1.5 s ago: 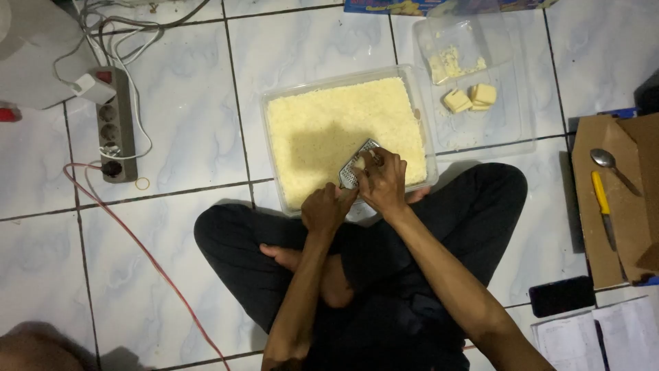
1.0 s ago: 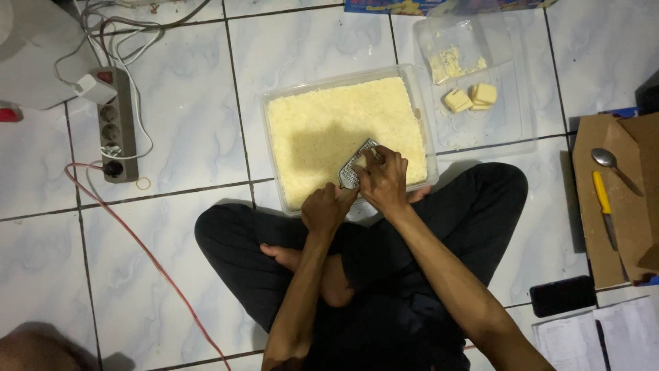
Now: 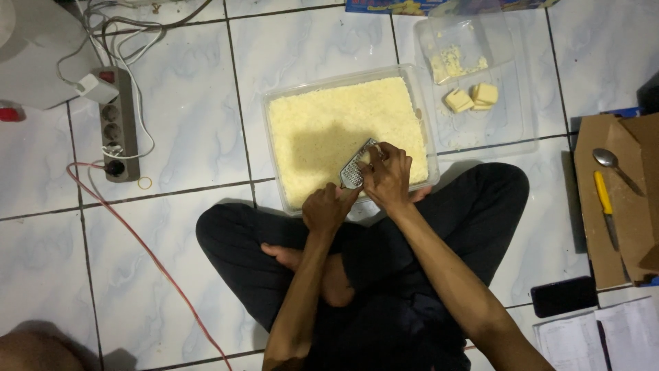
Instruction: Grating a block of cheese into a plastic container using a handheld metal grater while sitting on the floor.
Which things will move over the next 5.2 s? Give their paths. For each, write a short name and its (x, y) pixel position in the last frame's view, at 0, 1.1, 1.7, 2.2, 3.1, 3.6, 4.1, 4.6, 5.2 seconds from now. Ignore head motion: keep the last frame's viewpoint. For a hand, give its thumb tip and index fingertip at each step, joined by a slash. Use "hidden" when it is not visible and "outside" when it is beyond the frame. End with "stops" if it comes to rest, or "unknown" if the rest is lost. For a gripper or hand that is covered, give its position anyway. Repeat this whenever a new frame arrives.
small block of cheese: (367, 158) (368, 156) (369, 153) (370, 152) (373, 149) (375, 147) (377, 146) (380, 143) (404, 136)
right hand: (357, 162)/(368, 149) (359, 160)/(369, 146) (360, 157)/(369, 144) (361, 156)/(370, 143) (364, 153)/(372, 139) (365, 152)/(372, 138) (367, 150)/(374, 137) (370, 147)/(378, 134) (398, 138)/(407, 124)

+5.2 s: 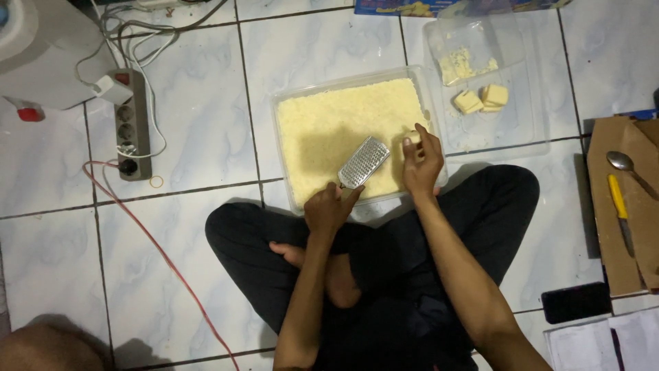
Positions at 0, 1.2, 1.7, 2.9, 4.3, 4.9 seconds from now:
handheld metal grater: (364, 162) (361, 156) (368, 141) (360, 143) (365, 168) (368, 167)
small block of cheese: (413, 137) (412, 143) (416, 145) hidden (368, 178) (369, 177)
left hand: (366, 191)/(336, 196) (356, 177)/(340, 197) (367, 167)/(339, 182) (363, 173)/(334, 181) (363, 200)/(336, 190) (367, 196)/(340, 195)
right hand: (407, 139)/(416, 125) (404, 141)/(409, 133) (408, 146)/(422, 130) (395, 136)/(417, 111) (359, 184)/(369, 165) (364, 184)/(371, 163)

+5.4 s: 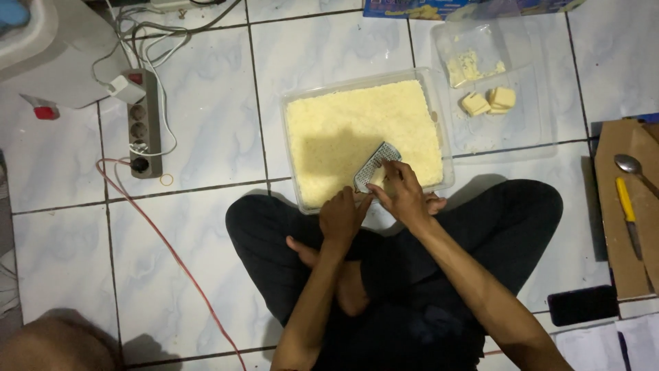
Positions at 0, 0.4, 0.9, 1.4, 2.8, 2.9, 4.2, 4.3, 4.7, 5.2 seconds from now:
right hand: (369, 184)/(382, 162) (368, 182)/(380, 161) (362, 171)/(374, 152) (363, 172)/(375, 152) (370, 191)/(380, 169) (370, 190)/(380, 168) (367, 182)/(377, 163) (365, 183)/(376, 163) stops

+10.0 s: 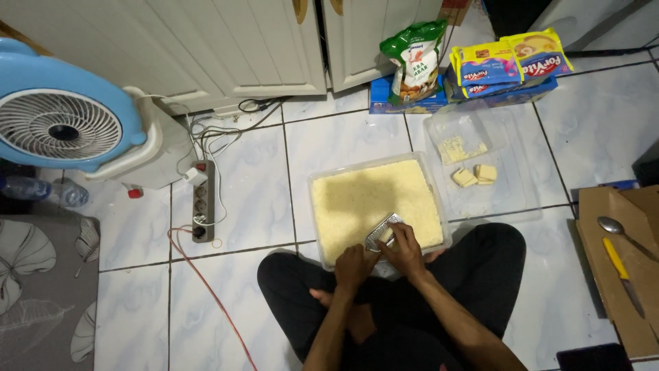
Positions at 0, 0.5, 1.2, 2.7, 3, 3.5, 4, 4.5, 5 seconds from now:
small block of cheese: (386, 235) (386, 235) (387, 234) (396, 228) (398, 226) (406, 219) (410, 219) (380, 241) (379, 243)
right hand: (378, 239)/(388, 223) (376, 239)/(387, 223) (377, 239)/(387, 222) (384, 232)/(396, 216) (386, 232)/(399, 216) (395, 225)/(412, 210) (397, 225)/(415, 211) (372, 246)/(381, 230) (373, 250)/(379, 234)

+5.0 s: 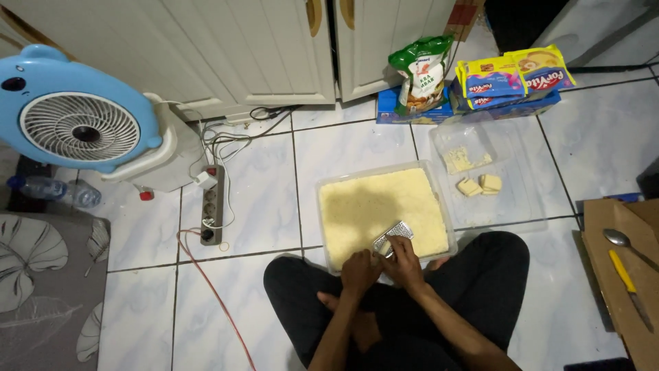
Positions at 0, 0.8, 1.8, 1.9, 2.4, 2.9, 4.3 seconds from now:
small block of cheese: (385, 247) (387, 247) (393, 243) (393, 242) (392, 240) (394, 238) (398, 238)
right hand: (380, 255)/(386, 238) (381, 253)/(387, 235) (384, 247)/(395, 232) (384, 246)/(395, 232) (383, 243)/(394, 230) (385, 243)/(398, 229) (389, 241)/(402, 227)

